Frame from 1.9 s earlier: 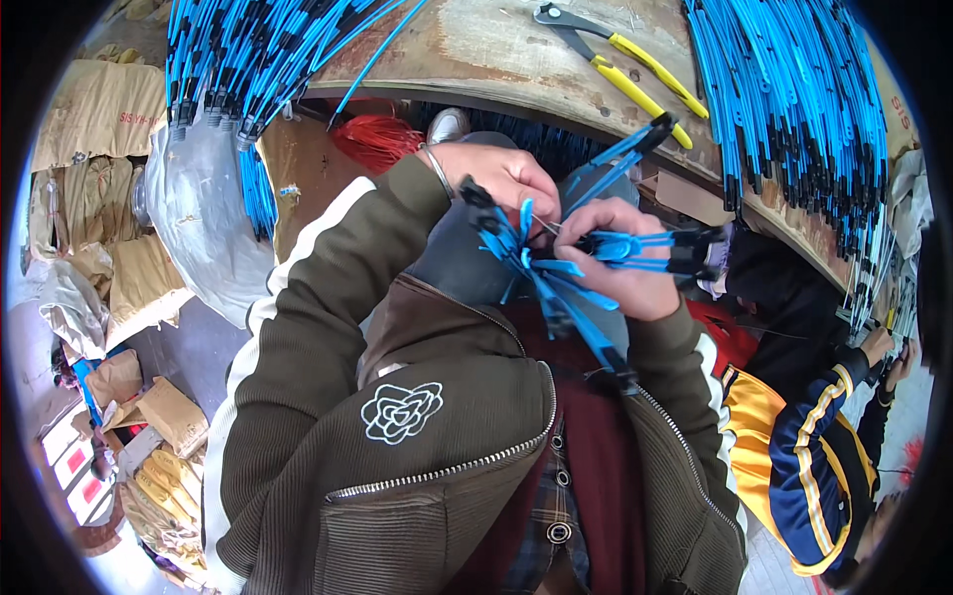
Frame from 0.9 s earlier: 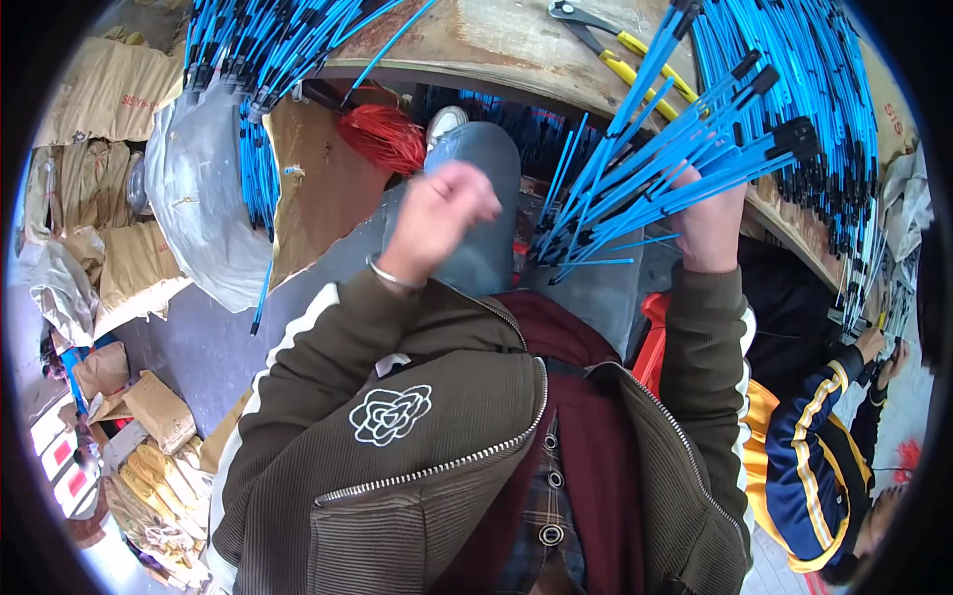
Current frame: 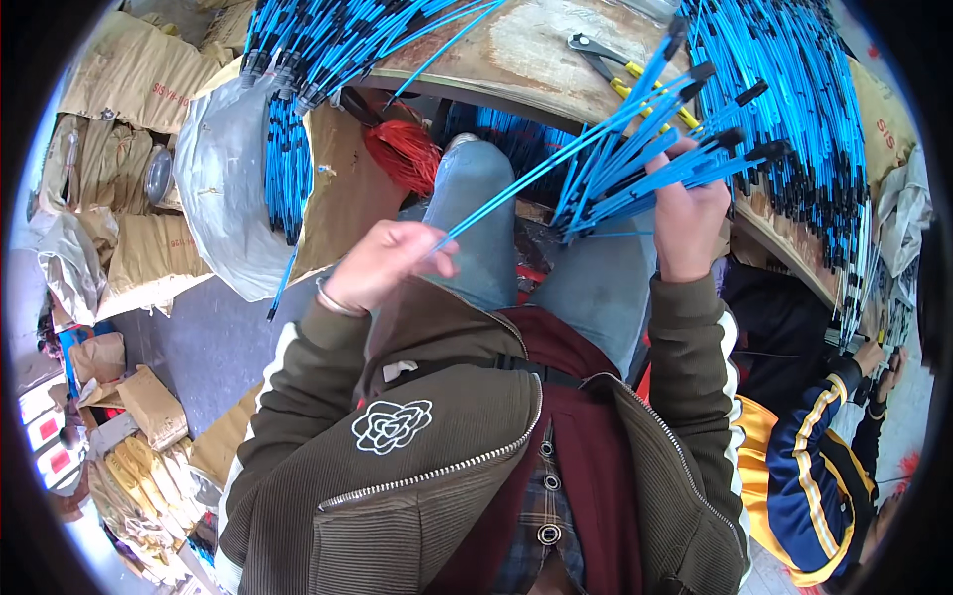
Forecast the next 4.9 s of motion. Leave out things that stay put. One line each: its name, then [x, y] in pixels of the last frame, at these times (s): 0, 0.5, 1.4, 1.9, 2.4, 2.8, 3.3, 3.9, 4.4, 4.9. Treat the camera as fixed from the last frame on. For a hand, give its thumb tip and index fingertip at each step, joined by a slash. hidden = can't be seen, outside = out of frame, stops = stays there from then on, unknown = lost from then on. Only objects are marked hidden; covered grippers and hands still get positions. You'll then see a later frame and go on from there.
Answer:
bundle of blue umbrella ribs with black tips: [648, 164] [636, 151] [654, 210] [618, 240] [607, 273] [608, 292] [624, 293] [624, 291] [611, 294] [610, 286]
left hand: [442, 236]/[458, 249] [521, 245]/[528, 233] [382, 235]/[394, 173] [442, 121]/[421, 105] [454, 214]/[451, 199] [447, 188]/[471, 177] [547, 283]/[551, 260] [516, 274]/[518, 273] [560, 298]/[556, 292] [572, 291]/[580, 284]
right hand: [651, 152]/[659, 145] [646, 138]/[657, 130] [661, 231]/[664, 209] [630, 250]/[648, 235] [667, 304]/[672, 288] [692, 327]/[687, 312] [688, 323]/[686, 305] [666, 281]/[663, 243] [620, 294]/[620, 259] [600, 276]/[606, 255]

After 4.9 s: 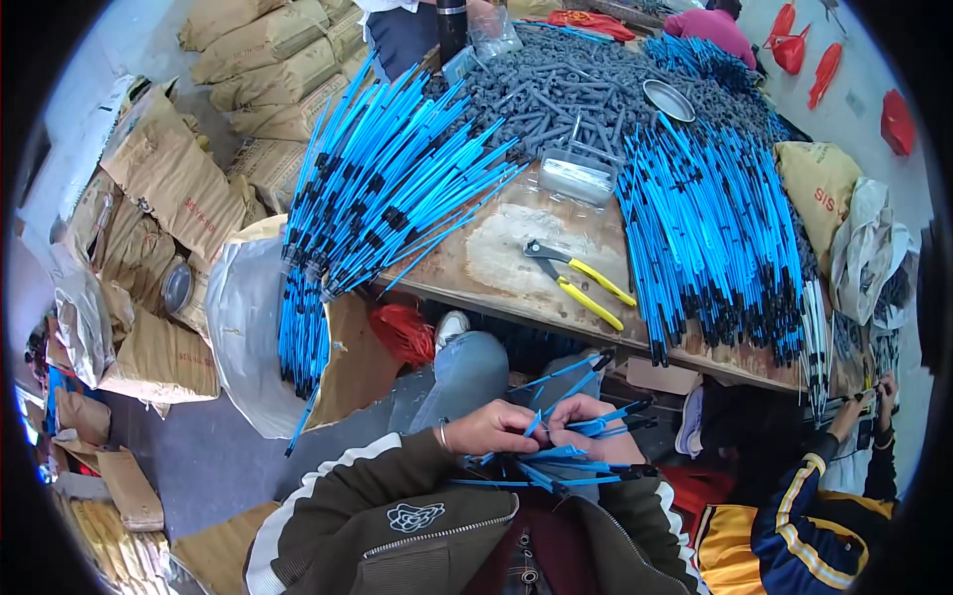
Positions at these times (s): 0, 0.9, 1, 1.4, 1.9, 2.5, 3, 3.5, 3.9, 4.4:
left hand: [534, 450]/[541, 444] [523, 428]/[511, 411] [522, 429]/[510, 414] [493, 456]/[512, 449] [498, 458]/[515, 445] [471, 450]/[482, 444] [514, 439]/[510, 440] [488, 468]/[489, 454] [512, 439]/[505, 440] [521, 423]/[527, 424]
right hand: [551, 437]/[556, 420] [550, 427]/[557, 414] [550, 429]/[556, 416] [551, 452]/[561, 438] [579, 470]/[587, 459] [633, 428]/[635, 413] [628, 421]/[628, 403] [618, 427]/[615, 408] [632, 427]/[631, 410] [556, 421]/[562, 401]

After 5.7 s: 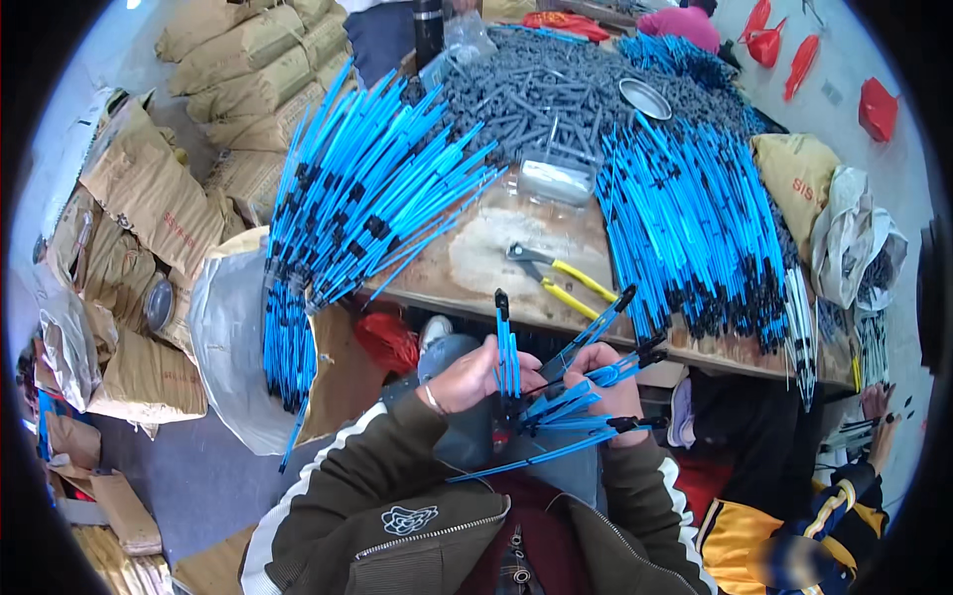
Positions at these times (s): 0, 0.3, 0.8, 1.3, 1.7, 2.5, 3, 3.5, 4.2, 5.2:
bundle of blue umbrella ribs with black tips: [554, 394] [554, 357] [536, 385] [541, 441] [535, 429] [514, 425] [539, 391] [513, 429] [521, 412] [542, 395]
left hand: [494, 337]/[537, 363] [532, 362]/[544, 330] [528, 400]/[529, 379] [526, 456]/[525, 433] [526, 437]/[520, 424] [506, 442]/[510, 427] [532, 400]/[545, 391] [502, 443]/[511, 436] [528, 415]/[531, 401] [575, 155]/[579, 145]
right hand: [565, 377]/[575, 371] [557, 333]/[563, 329] [533, 363]/[540, 367] [543, 420]/[548, 413] [527, 413]/[535, 398] [516, 441]/[542, 370] [542, 398]/[574, 339] [512, 444]/[512, 434] [519, 414]/[538, 408] [544, 405]/[557, 403]

